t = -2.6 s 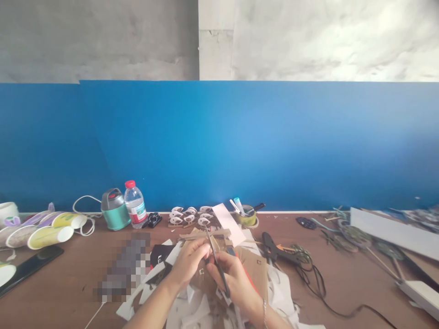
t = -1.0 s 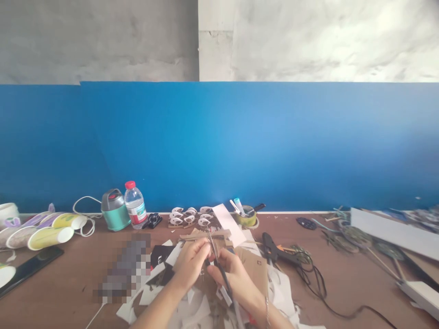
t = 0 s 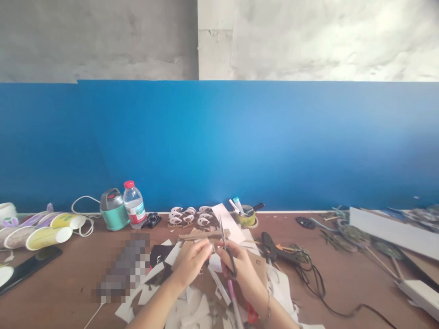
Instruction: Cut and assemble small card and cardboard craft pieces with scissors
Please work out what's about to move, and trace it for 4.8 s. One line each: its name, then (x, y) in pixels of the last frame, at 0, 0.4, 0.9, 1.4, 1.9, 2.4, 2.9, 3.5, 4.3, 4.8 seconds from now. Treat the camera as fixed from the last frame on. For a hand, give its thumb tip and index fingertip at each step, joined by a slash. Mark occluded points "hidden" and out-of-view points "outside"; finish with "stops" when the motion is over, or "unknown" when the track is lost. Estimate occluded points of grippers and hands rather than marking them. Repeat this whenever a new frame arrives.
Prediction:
black-handled scissors: (226, 247) (224, 251) (228, 246) (228, 245) (217, 257) (217, 258) (217, 256) (217, 257) (229, 245) (226, 247)
left hand: (212, 242)/(207, 259) (222, 259)/(217, 275) (217, 250)/(211, 257) (217, 247)/(216, 252) (211, 247)/(207, 253) (211, 248)/(210, 250) (209, 247)/(206, 250) (207, 248)/(204, 250) (211, 246)/(216, 249) (216, 252)/(214, 257)
right hand: (215, 249)/(216, 252) (216, 258)/(222, 266) (218, 247)/(222, 256) (216, 250)/(222, 258) (213, 272)/(210, 265) (209, 267)/(211, 270) (209, 268)/(213, 273) (214, 269)/(217, 276) (219, 251)/(226, 260) (220, 256)/(224, 262)

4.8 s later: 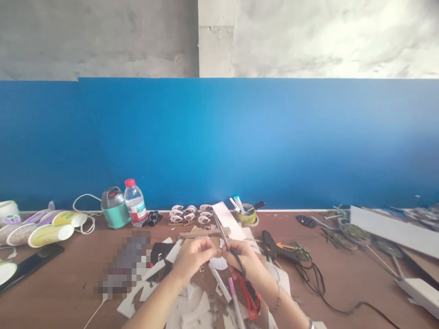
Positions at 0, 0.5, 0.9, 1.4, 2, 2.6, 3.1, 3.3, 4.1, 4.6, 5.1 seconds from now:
black-handled scissors: (227, 245) (229, 244) (221, 253) (220, 253) (220, 253) (219, 254) (218, 256) (218, 256) (236, 241) (221, 251) (233, 241)
small brown cardboard piece: (218, 250) (216, 244) (213, 245) (213, 246) (213, 246) (210, 247) (209, 248) (208, 248) (214, 244) (214, 248) (215, 244)
left hand: (217, 250)/(214, 255) (216, 248)/(212, 251) (213, 247)/(209, 251) (212, 247)/(210, 252) (212, 247)/(208, 250) (209, 250)/(207, 249) (207, 252)/(205, 252) (206, 252)/(206, 253) (213, 248)/(208, 251) (214, 249)/(211, 251) (212, 242)/(209, 248)
right hand: (221, 254)/(225, 260) (221, 253)/(223, 252) (214, 268)/(214, 263) (217, 269)/(216, 265) (213, 262)/(219, 270) (215, 268)/(220, 275) (213, 271)/(222, 277) (213, 272)/(222, 278) (235, 250)/(238, 244) (229, 268)/(229, 257) (234, 251)/(231, 248)

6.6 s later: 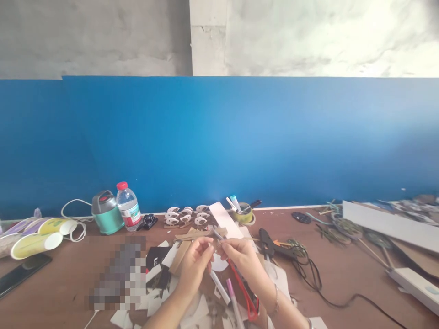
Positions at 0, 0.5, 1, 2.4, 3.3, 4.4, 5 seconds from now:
small brown cardboard piece: (217, 244) (212, 246) (212, 247) (213, 250) (212, 251) stops
left hand: (215, 245)/(213, 244) (213, 247)/(210, 258) (213, 248)/(210, 256) (213, 250)/(211, 261) (212, 251)/(211, 263) (214, 258)/(210, 269) (214, 256)/(209, 267)
right hand: (221, 243)/(218, 256) (220, 250)/(209, 250) (220, 252)/(208, 251) (220, 253)/(210, 255) (218, 253)/(208, 256) (225, 259)/(219, 265) (222, 258)/(217, 263)

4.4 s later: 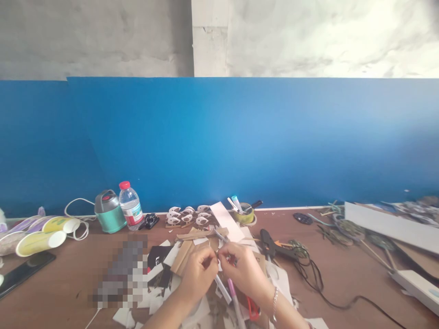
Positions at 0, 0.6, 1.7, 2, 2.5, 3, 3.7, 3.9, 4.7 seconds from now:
small brown cardboard piece: (217, 254) (215, 253) (209, 250) hidden hidden hidden hidden hidden hidden
white petal-shaped card piece: (219, 266) (219, 266) (219, 266) (219, 266) (219, 266) (219, 262) (217, 260) (217, 264) (217, 250)
left hand: (215, 257)/(212, 268) (215, 255)/(210, 267) (209, 253)/(212, 245) (213, 255)/(218, 257) (214, 256)/(215, 255) (214, 261)/(216, 260) (214, 249)/(214, 256) (216, 252)/(210, 263) (213, 248)/(208, 259)
right hand: (226, 258)/(221, 265) (223, 258)/(218, 263) (226, 249)/(226, 259) (225, 253)/(225, 263) (231, 244)/(232, 251) (229, 257)/(226, 262) (234, 265)/(224, 267) (233, 267)/(224, 270) (225, 250)/(226, 257)

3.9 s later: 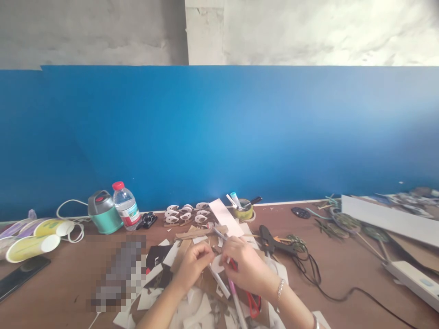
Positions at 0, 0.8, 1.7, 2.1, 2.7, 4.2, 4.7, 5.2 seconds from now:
white petal-shaped card piece: (217, 263) (217, 249) (213, 246) (194, 232) (202, 237) (224, 243) (217, 247) (203, 237)
left hand: (215, 251)/(210, 262) (212, 247)/(208, 257) (212, 247)/(213, 251) (194, 231)/(196, 229) (202, 236)/(204, 233) (210, 258)/(218, 245) (217, 249)/(216, 252) (200, 236)/(201, 236)
right hand: (234, 265)/(225, 268) (225, 248)/(226, 255) (226, 248)/(222, 251) (247, 228)/(241, 227) (287, 237)/(277, 227) (229, 242)/(230, 247) (224, 250)/(223, 252) (229, 252)/(223, 258)

